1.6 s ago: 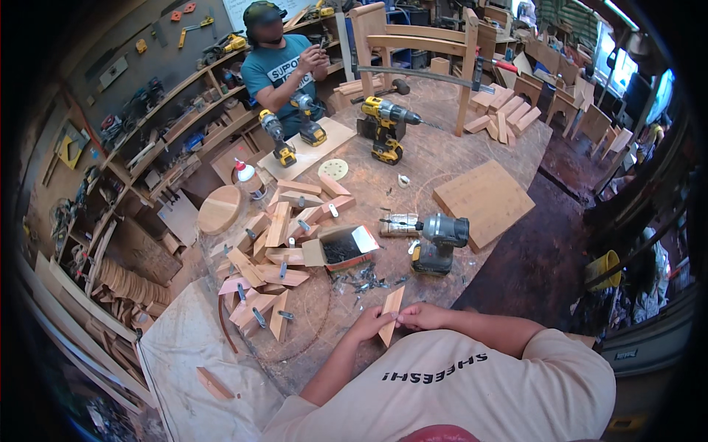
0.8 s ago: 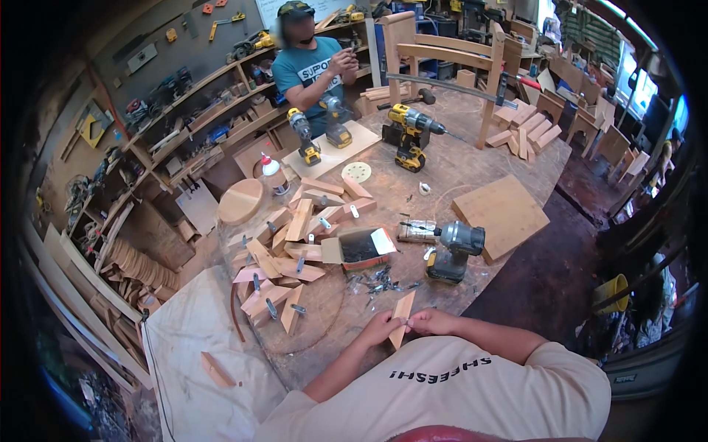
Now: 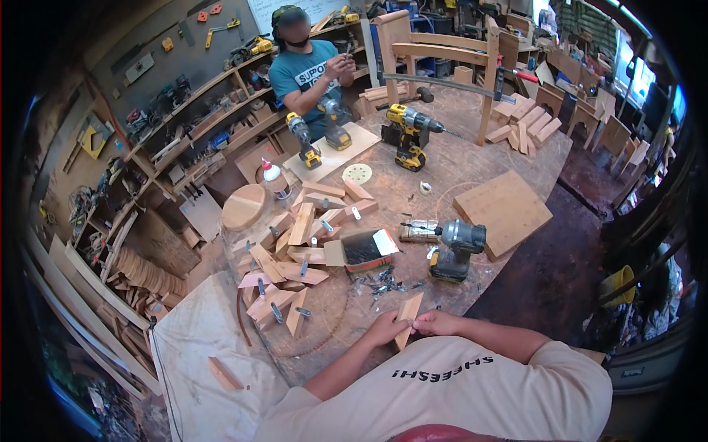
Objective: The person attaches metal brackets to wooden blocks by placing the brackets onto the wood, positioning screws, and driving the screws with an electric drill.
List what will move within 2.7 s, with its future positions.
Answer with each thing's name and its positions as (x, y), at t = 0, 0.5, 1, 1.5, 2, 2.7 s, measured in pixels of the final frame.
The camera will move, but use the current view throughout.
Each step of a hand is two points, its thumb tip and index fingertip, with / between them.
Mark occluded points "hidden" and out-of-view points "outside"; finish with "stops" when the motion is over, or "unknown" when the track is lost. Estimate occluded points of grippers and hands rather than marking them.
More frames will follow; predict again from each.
angle-cut wooden block: (408, 319) (406, 318) (406, 315) (405, 317) (393, 289) (391, 295)
left hand: (409, 319)/(408, 319) (406, 319)/(404, 317) (404, 316)/(401, 318) (406, 318)/(401, 316) (391, 307)/(380, 294) (388, 309)/(375, 297)
right hand: (412, 322)/(411, 332) (411, 320)/(410, 331) (412, 317)/(417, 328) (411, 318)/(417, 330) (414, 313)/(412, 309) (419, 313)/(416, 314)

